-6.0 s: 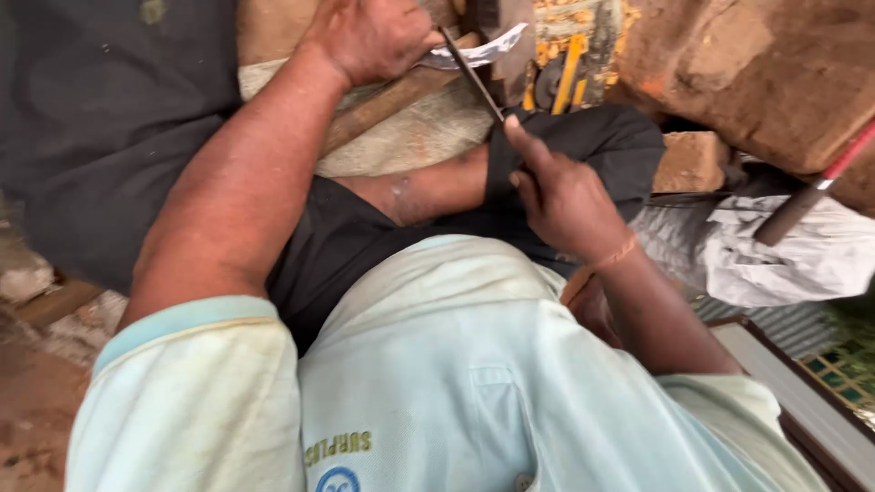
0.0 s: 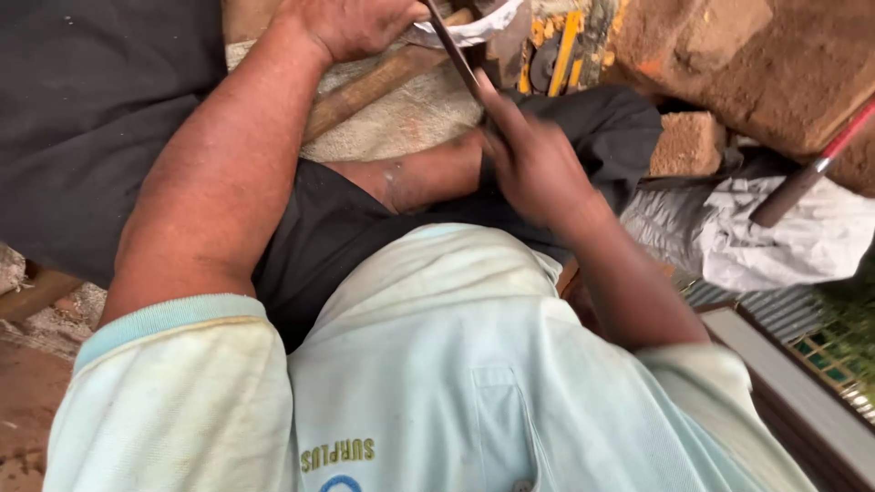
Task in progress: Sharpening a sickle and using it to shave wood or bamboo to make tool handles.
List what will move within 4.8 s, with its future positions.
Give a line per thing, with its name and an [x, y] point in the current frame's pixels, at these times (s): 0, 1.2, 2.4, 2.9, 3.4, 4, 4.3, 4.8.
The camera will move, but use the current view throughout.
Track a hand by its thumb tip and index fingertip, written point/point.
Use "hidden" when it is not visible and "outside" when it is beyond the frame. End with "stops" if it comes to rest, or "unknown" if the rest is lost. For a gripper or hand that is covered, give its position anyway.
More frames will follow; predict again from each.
shiny curved sickle with wooden handle: [431, 36] [435, 34] [434, 28] [435, 36] [434, 26] [436, 46] [438, 37] [444, 47]
metal file with wooden handle: [465, 71] [487, 77] [508, 49] [487, 55] [453, 19] [482, 71] [464, 41] [492, 79]
left hand: [422, 12]/[399, 22] [432, 9]/[415, 21] [427, 2]/[412, 12] [435, 11]/[419, 17] [437, 11]/[428, 19] [443, 18]/[415, 17] [442, 14]/[409, 18] [428, 30]/[409, 21]
right hand: [483, 133]/[480, 68] [518, 159]/[518, 90] [535, 119]/[532, 46] [526, 132]/[512, 63] [503, 104]/[479, 37] [516, 138]/[504, 76] [496, 114]/[486, 49] [521, 151]/[511, 87]

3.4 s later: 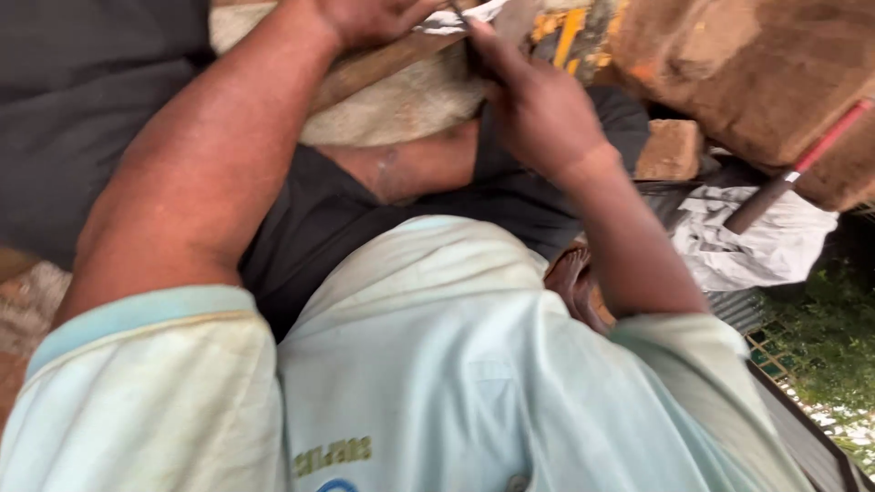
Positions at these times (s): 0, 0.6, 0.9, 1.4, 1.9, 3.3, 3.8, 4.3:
shiny curved sickle with wooden handle: [435, 23] [436, 43] [438, 34] [442, 45] [435, 34] [433, 29] [441, 39] hidden
metal file with wooden handle: [462, 19] [487, 74] [472, 42] [497, 82] [465, 35] [463, 33] [492, 80] [473, 30]
left hand: [439, 8]/[428, 15] [446, 16]/[416, 12] [445, 12]/[410, 12] [427, 26]/[408, 15] [434, 29]/[419, 36] [443, 15]/[413, 6] [438, 9]/[407, 4] unknown
right hand: [504, 108]/[488, 40] [515, 143]/[509, 81] [497, 118]/[494, 52] [520, 156]/[515, 92] [491, 107]/[483, 41] [490, 112]/[488, 46] [507, 148]/[504, 80] [501, 126]/[494, 58]

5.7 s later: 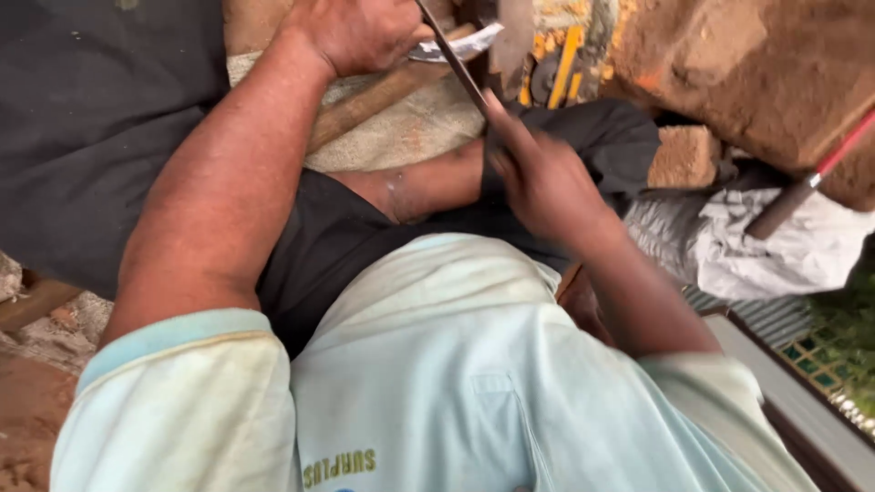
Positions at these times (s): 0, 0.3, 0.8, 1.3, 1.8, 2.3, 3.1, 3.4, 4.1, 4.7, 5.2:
shiny curved sickle with wooden handle: [428, 51] [438, 47] [430, 44] [432, 39] [404, 55] [369, 29] stops
metal file with wooden handle: [468, 82] [449, 32] [461, 66] [588, 45] [425, 141] [513, 115] [540, 114] [565, 102] [498, 81] [527, 90] [310, 196]
left hand: [433, 29]/[403, 27] [432, 29]/[410, 29] [435, 28]/[403, 27] outside/[413, 5] [425, 35]/[395, 31] [357, 10]/outside [282, 82]/[260, 15] [22, 273]/outside [422, 249]/[402, 204] [486, 294]/[472, 256] [332, 222]/[317, 181]
right hand: [498, 146]/[490, 85] [471, 99]/[467, 34] [487, 140]/[483, 77] [563, 90]/[603, 26] [459, 202]/[450, 144] [537, 137]/[518, 112] [531, 179]/[530, 145] [545, 153]/[540, 123] [479, 131]/[481, 103] [498, 171]/[489, 124] [656, 249]/[660, 240]

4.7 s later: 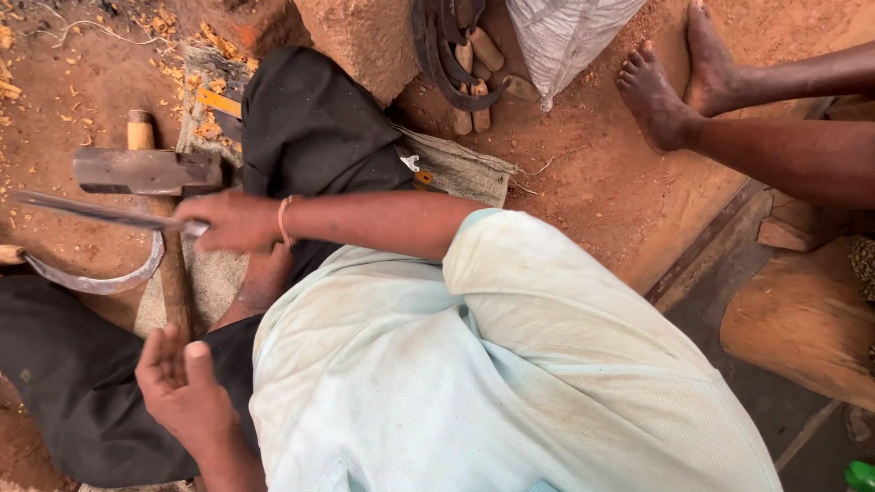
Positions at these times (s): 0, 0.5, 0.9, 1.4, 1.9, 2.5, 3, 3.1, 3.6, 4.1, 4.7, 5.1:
metal file with wooden handle: [120, 217] [60, 396] [69, 476] [72, 468] [76, 461] [84, 451] [89, 452] [88, 460] [89, 450] [96, 445] [107, 431] [107, 434]
bunch of dark sickles: [448, 57] [448, 57] [448, 57] [433, 26] [431, 34] [447, 37] [447, 47] [436, 51] [430, 29] [444, 22] [514, 33] [411, 34]
left hand: [198, 344]/[164, 335] [101, 391]/[81, 380] outside/[52, 466] outside/[62, 457] [62, 485]/[60, 447] outside/[67, 444] [52, 460]/[65, 432] [64, 467]/[69, 436] [59, 449]/[73, 428] [70, 441]/[85, 422] [82, 441]/[94, 415] [92, 440]/[97, 418]
right hand: [198, 249]/[175, 234] [403, 98]/[400, 85] [447, 108]/[452, 77] [420, 77]/[429, 55] outside outside outside [470, 13]/outside [407, 63]/[435, 2] [425, 73]/[454, 5] [491, 49]/[490, 40] [399, 55]/[415, 42]

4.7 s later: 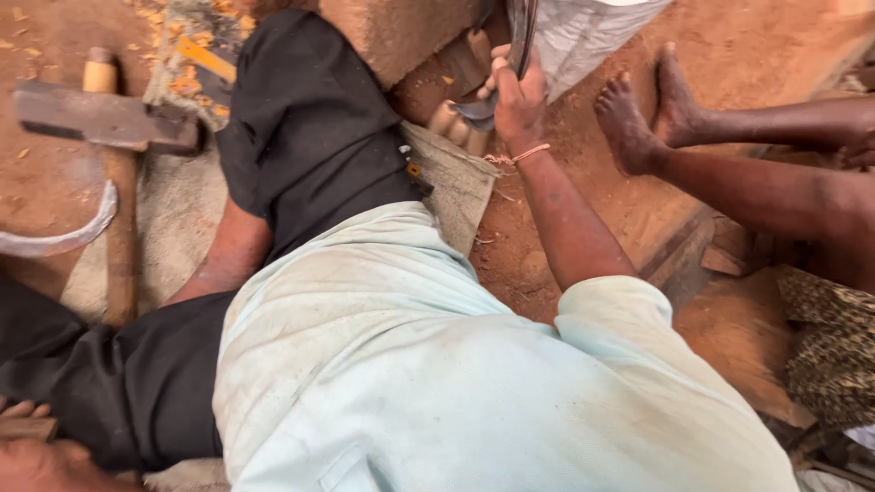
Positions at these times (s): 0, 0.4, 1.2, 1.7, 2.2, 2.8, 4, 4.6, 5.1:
metal file with wooden handle: [19, 429] [17, 432] [18, 422] outside outside outside outside outside outside
bunch of dark sickles: [517, 48] [416, 32] [402, 28] [403, 31] [415, 40] [415, 40] [419, 18] stops
left hand: outside/[4, 410] outside/[5, 414] outside [3, 417]/[16, 404] outside/[11, 398] outside/[14, 397] [28, 389]/outside [29, 371]/outside [34, 371]/[21, 378]
right hand: [496, 59]/[495, 50] [404, 51]/[420, 40] [379, 64]/[394, 31] [379, 44]/[415, 23] outside outside [438, 13]/outside [435, 25]/[471, 3] [438, 36]/[454, 10]

